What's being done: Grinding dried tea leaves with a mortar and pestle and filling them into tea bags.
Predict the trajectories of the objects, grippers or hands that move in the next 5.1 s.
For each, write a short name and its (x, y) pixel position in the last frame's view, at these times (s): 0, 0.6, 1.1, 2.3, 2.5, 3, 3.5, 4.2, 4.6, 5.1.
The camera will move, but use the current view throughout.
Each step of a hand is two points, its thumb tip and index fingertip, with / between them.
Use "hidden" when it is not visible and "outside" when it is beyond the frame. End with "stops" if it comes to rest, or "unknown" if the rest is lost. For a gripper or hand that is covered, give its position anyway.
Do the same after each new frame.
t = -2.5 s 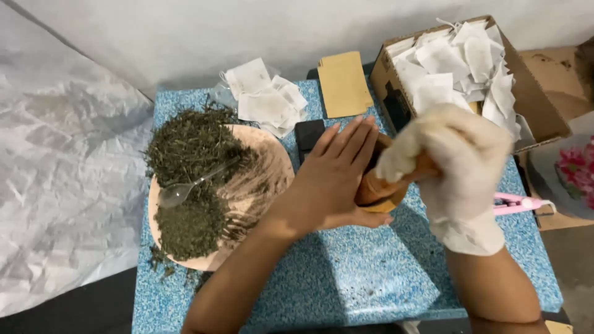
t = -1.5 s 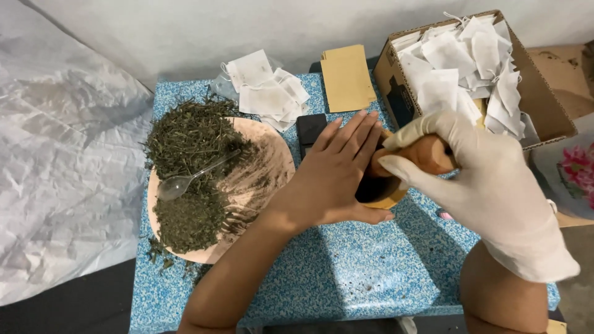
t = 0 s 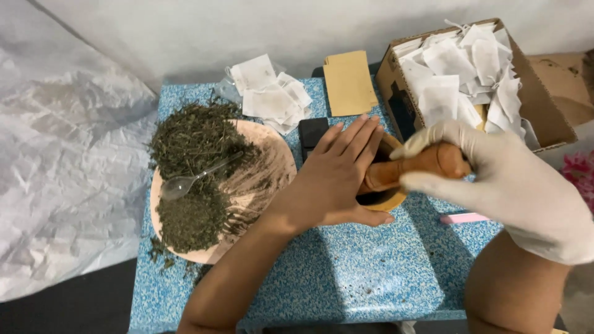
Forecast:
wooden pestle: (412, 169) (402, 154) (409, 161) (400, 147) (393, 153) (401, 170) (418, 166) (402, 152) (393, 155) (395, 178)
left hand: (393, 222)/(378, 129) (392, 223)/(378, 130) (393, 223)/(377, 128) (380, 231)/(374, 110) (383, 231)/(377, 112) (379, 229)/(379, 116) (382, 228)/(381, 118) stops
right hand: (406, 182)/(421, 176) (394, 141)/(397, 108) (407, 131)/(403, 118) (389, 129)/(407, 117) (381, 138)/(395, 126) (387, 162)/(390, 155) (426, 145)/(419, 129) (378, 162)/(402, 128) (369, 169)/(383, 138) (377, 189)/(382, 165)

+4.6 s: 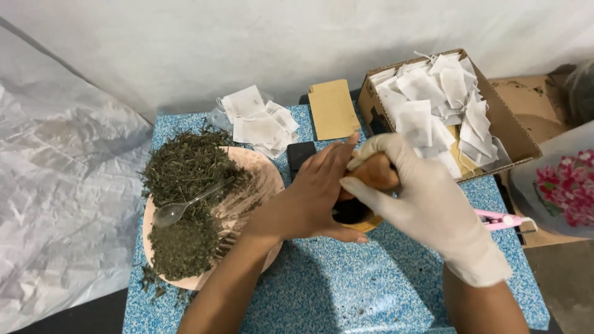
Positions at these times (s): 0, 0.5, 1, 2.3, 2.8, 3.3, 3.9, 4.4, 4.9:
wooden pestle: (369, 176) (371, 197) (377, 197) (378, 173) (369, 179) (369, 185) (379, 192) (381, 191) (381, 185)
left hand: (365, 242)/(355, 139) (365, 241)/(356, 139) (365, 245)/(361, 150) (366, 244)/(357, 141) (367, 245)/(352, 133) (364, 247)/(357, 135) (368, 248)/(363, 144) (368, 246)/(360, 139) (367, 247)/(363, 147)
right hand: (348, 190)/(360, 161) (356, 208)/(358, 185) (361, 196)/(368, 178) (357, 170)/(373, 148) (347, 182)/(361, 154) (357, 188)/(357, 173) (359, 190)/(366, 180) (371, 172)/(376, 175) (374, 161)/(379, 163)

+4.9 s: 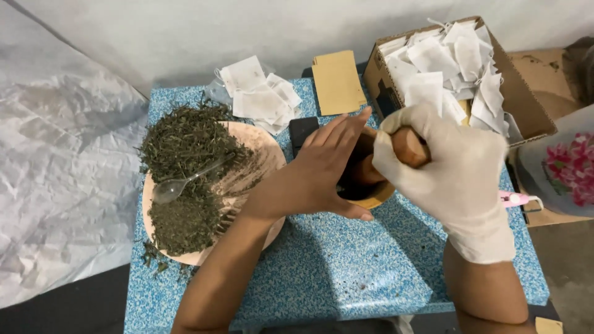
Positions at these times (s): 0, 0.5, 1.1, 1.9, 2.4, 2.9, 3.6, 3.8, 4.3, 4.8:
wooden pestle: (392, 158) (378, 145) (380, 147) (389, 157) (387, 149) (382, 144) (376, 159) (374, 158) (391, 162) (403, 157)
wooden mortar: (359, 169) (360, 171) (360, 170) (360, 169) (359, 169) (359, 169) (353, 171) (352, 170) (361, 166) (373, 171)
left hand: (373, 223)/(372, 120) (373, 221)/(371, 115) (372, 223)/(365, 118) (373, 219)/(368, 119) (372, 219)/(368, 119) (370, 222)/(358, 103) (349, 218)/(352, 101) (354, 224)/(355, 104) (366, 224)/(357, 120) (398, 211)/(370, 126)
right hand: (385, 132)/(390, 135) (356, 152)/(380, 106) (365, 156)/(371, 126) (376, 160)/(392, 134) (376, 151)/(385, 121) (363, 149)/(375, 119) (355, 167)/(361, 141) (357, 164)/(361, 145) (375, 166)/(392, 145) (388, 169)/(410, 131)

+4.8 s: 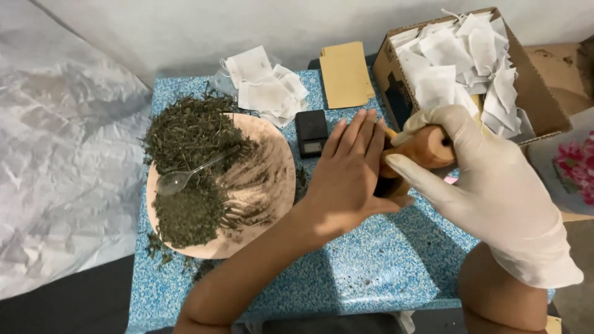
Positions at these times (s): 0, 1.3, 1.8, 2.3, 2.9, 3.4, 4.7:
wooden pestle: (416, 154) (414, 137) (408, 143) (404, 178) (419, 178) (429, 160) (398, 162)
wooden mortar: (382, 167) (375, 169) (372, 170) (366, 170) (363, 165) (361, 165) (366, 168)
left hand: (407, 208)/(381, 120) (413, 173)/(374, 118) (388, 177)/(355, 97) (402, 202)/(350, 119) (404, 186)/(376, 126) (393, 178)/(384, 112) (378, 211)/(322, 144)
right hand: (400, 166)/(424, 126) (388, 146)/(419, 108) (384, 146)/(409, 113) (377, 185)/(395, 161) (392, 187)/(418, 153) (407, 160)/(440, 139) (385, 170)/(418, 115)

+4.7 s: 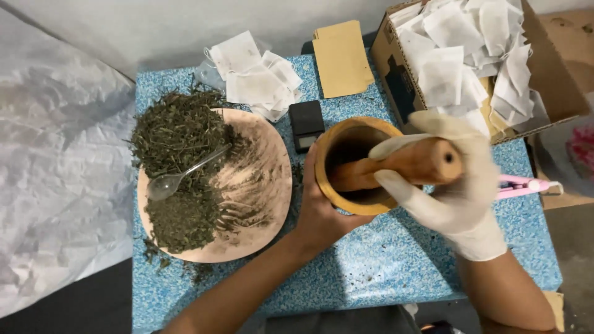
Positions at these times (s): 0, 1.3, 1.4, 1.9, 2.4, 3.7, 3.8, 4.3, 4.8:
wooden pestle: (397, 168) (412, 152) (407, 157) (414, 159) (415, 161) (422, 153) (426, 151) (427, 153) (422, 147)
wooden mortar: (364, 166) (364, 167) (360, 169) (370, 166) (371, 162) (364, 155) stops
left hand: (377, 211)/(316, 143) (377, 215)/(312, 149) (381, 220)/(310, 145) (391, 221)/(362, 111) (406, 210)/(364, 108) (413, 161)/(361, 100) (415, 162)/(360, 99) (426, 161)/(361, 100) (412, 152)/(363, 102)
right hand: (383, 176)/(420, 116) (429, 151)/(485, 139) (414, 148)/(463, 124) (416, 116)/(402, 138) (405, 134)/(394, 152) (430, 160)/(435, 152) (467, 110)/(441, 147) (451, 104)/(437, 143) (442, 110)/(430, 146)

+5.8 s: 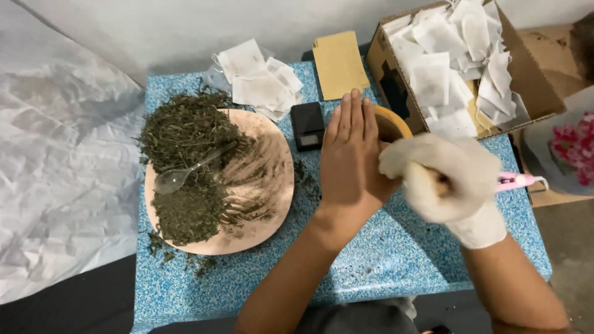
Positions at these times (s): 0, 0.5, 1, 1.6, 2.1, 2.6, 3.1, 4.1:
wooden pestle: (413, 169) (417, 118) (391, 109) (417, 172) (424, 124) (411, 121) (423, 133) (391, 142)
left hand: (402, 157)/(366, 100) (422, 152)/(363, 99) (423, 152)/(360, 97) (409, 161)/(369, 101) (414, 153)/(384, 104) (393, 185)/(324, 128) (386, 188)/(326, 130) (393, 182)/(328, 132)
right hand: (417, 164)/(391, 172) (437, 71)/(433, 94) (382, 55)/(381, 91) (422, 179)/(400, 171) (462, 83)/(449, 103) (411, 115)/(438, 111) (463, 139)/(466, 149) (421, 129)/(423, 125)

